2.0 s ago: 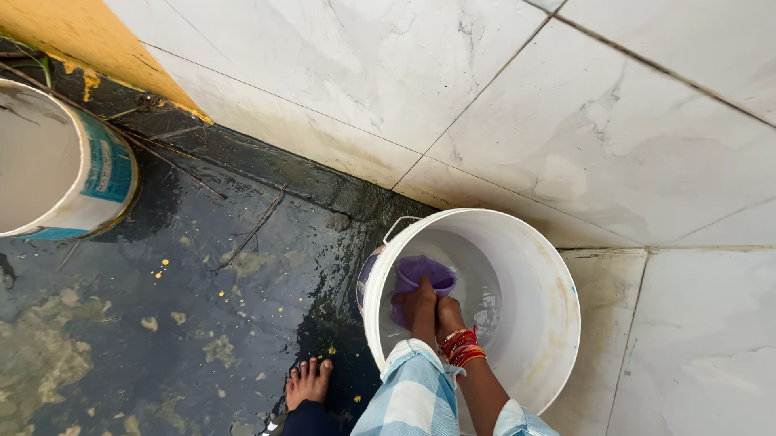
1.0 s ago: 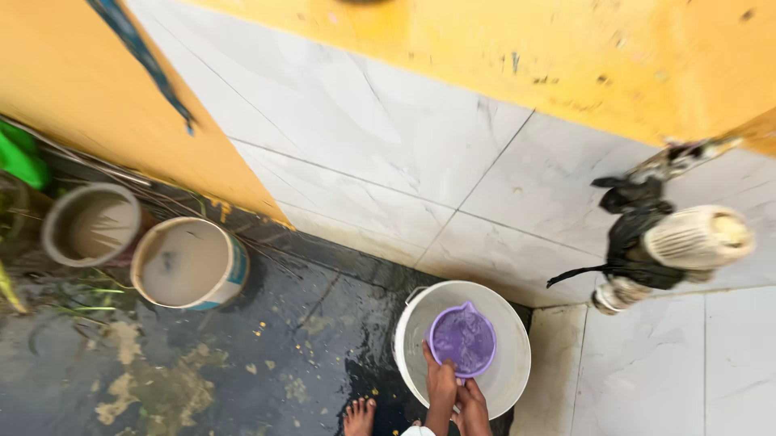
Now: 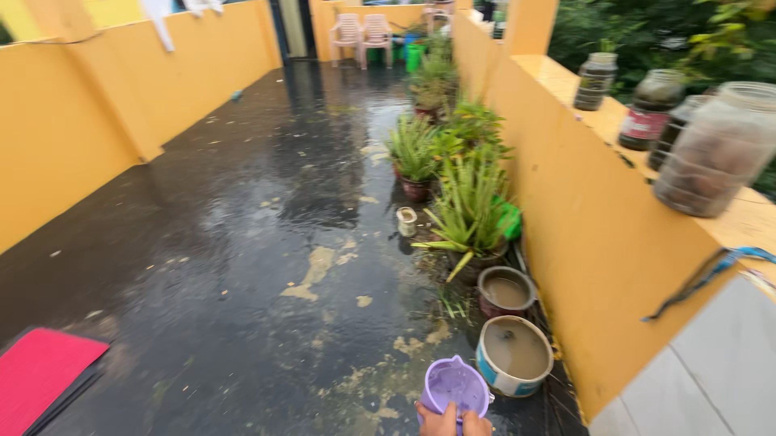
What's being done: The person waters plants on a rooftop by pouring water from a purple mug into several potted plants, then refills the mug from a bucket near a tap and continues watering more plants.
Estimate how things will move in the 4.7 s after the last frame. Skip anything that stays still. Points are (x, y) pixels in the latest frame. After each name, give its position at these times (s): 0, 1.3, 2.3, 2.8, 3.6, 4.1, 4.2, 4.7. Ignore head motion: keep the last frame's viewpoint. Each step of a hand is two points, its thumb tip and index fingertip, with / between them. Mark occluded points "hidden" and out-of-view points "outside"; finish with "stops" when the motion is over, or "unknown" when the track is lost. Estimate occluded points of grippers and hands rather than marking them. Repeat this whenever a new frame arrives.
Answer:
purple plastic mug: (456, 390) (297, 233) (282, 138) (273, 132) (280, 99) (283, 83) (284, 75) (296, 61)
left hand: (455, 402)/(410, 404) (304, 238)/(279, 255) (279, 148)/(275, 148) (269, 138)/(265, 139) (276, 105)/(271, 107) (278, 88)/(275, 90) (278, 83)/(274, 83) (291, 67)/(292, 68)

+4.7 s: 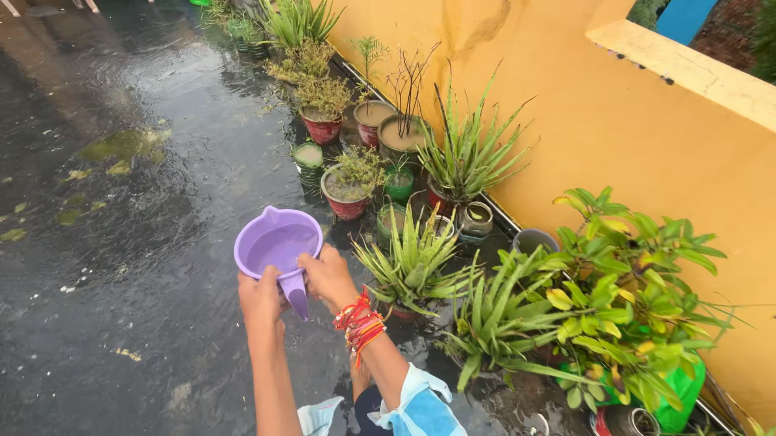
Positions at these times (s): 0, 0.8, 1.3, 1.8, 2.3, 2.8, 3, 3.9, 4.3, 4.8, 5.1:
purple plastic mug: (279, 247) (272, 129) (283, 95) (280, 68) (250, 32) (224, 14) (221, 11) outside outside outside outside
left hand: (273, 270)/(260, 258) (257, 150)/(248, 145) (274, 111)/(269, 106) (272, 78)/(269, 77) (245, 44)/(242, 44) (221, 25)/(217, 24) (216, 23)/(214, 23) outside/(188, 1) outside outside outside
right hand: (303, 258)/(303, 260) (281, 137)/(280, 143) (294, 94)/(297, 95) (288, 70)/(293, 75) (259, 32)/(266, 33) (233, 13)/(240, 17) (230, 13)/(235, 19) outside outside outside outside

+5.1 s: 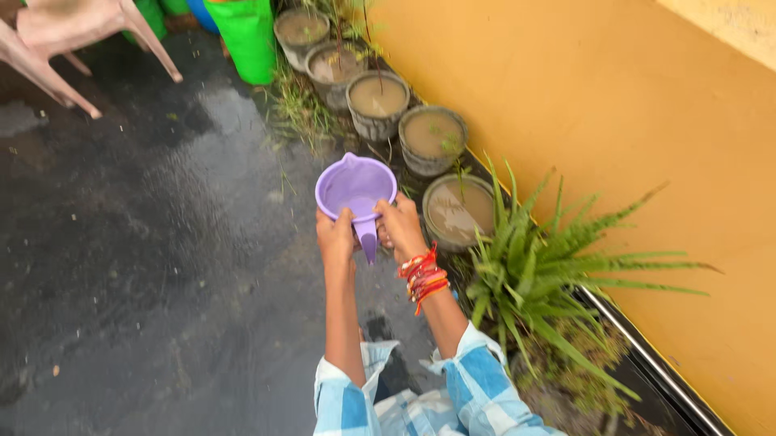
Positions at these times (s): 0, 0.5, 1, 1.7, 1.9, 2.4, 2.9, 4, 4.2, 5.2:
purple plastic mug: (356, 193) (290, 119) (276, 48) outside outside outside outside outside outside outside
left hand: (346, 212)/(334, 199) (284, 136)/(271, 127) (269, 62)/(260, 56) outside outside outside outside outside outside outside
right hand: (377, 207)/(379, 204) (306, 127)/(307, 126) (290, 53)/(292, 56) outside outside outside outside outside stops

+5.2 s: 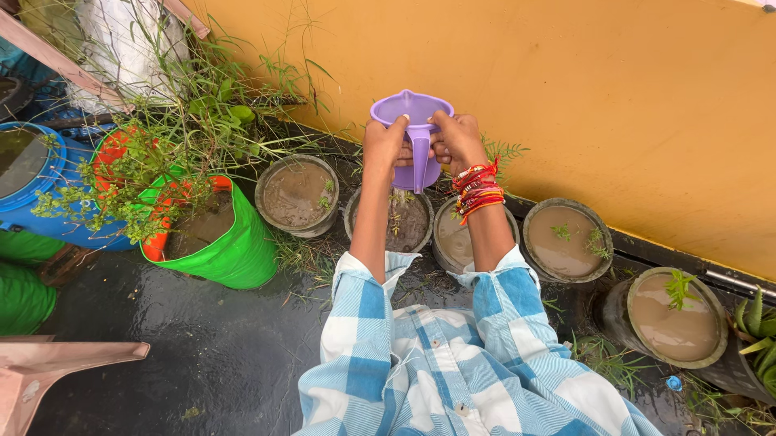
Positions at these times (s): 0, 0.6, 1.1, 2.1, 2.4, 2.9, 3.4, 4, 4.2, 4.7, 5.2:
purple plastic mug: (413, 134) (416, 138) (416, 144) (402, 140) (396, 153) (378, 171) (386, 164) (386, 157) (388, 160) (385, 179) (386, 188)
left hand: (405, 115)/(406, 126) (406, 123)/(409, 130) (407, 120)/(408, 139) (389, 127)/(377, 138) (378, 144)/(375, 152) (366, 162)/(352, 163) (374, 159)/(354, 162) (372, 152)/(360, 153) (377, 153)/(365, 152) (373, 167)/(375, 181) (374, 174)/(380, 187)
right hand: (435, 117)/(430, 124) (436, 123)/(433, 130) (438, 128)/(434, 135) (416, 128)/(420, 135) (404, 139)/(412, 144) (414, 165)/(428, 159) (395, 187)/(404, 149) (394, 178)/(400, 159) (389, 181)/(400, 162) (387, 197)/(393, 172) (387, 204)/(394, 177)

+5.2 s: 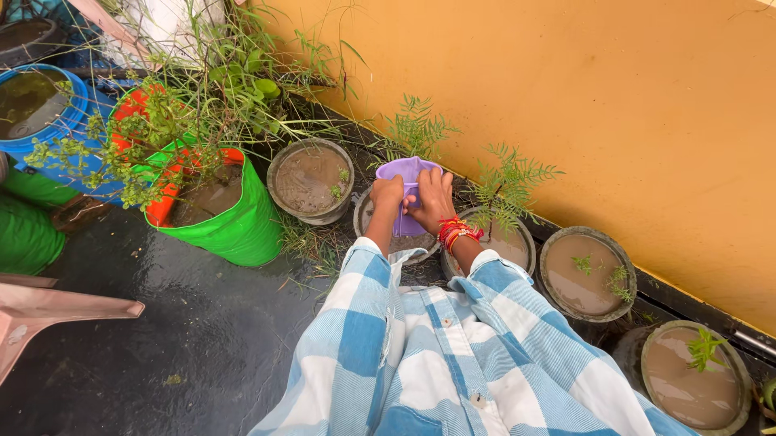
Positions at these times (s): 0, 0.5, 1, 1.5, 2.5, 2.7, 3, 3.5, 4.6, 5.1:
purple plastic mug: (409, 191) (409, 193) (409, 191) (404, 191) (405, 204) (409, 207) (407, 209) (403, 220) (401, 237) (407, 232)
left hand: (399, 175)/(403, 189) (402, 175)/(403, 178) (406, 176)/(402, 180) (403, 174)/(406, 182) (418, 194)/(414, 197) (413, 195)/(413, 200) (412, 200)/(411, 203) (407, 203)/(408, 208) (406, 219)/(405, 225) (406, 216)/(408, 220)
right hand: (408, 207)/(420, 182) (406, 211)/(420, 184) (412, 209)/(419, 183) (411, 203)/(419, 178) (411, 214)/(422, 195) (412, 216)/(418, 200) (409, 218)/(416, 204) (412, 225)/(414, 210) (407, 234)/(412, 220) (410, 236)/(413, 218)

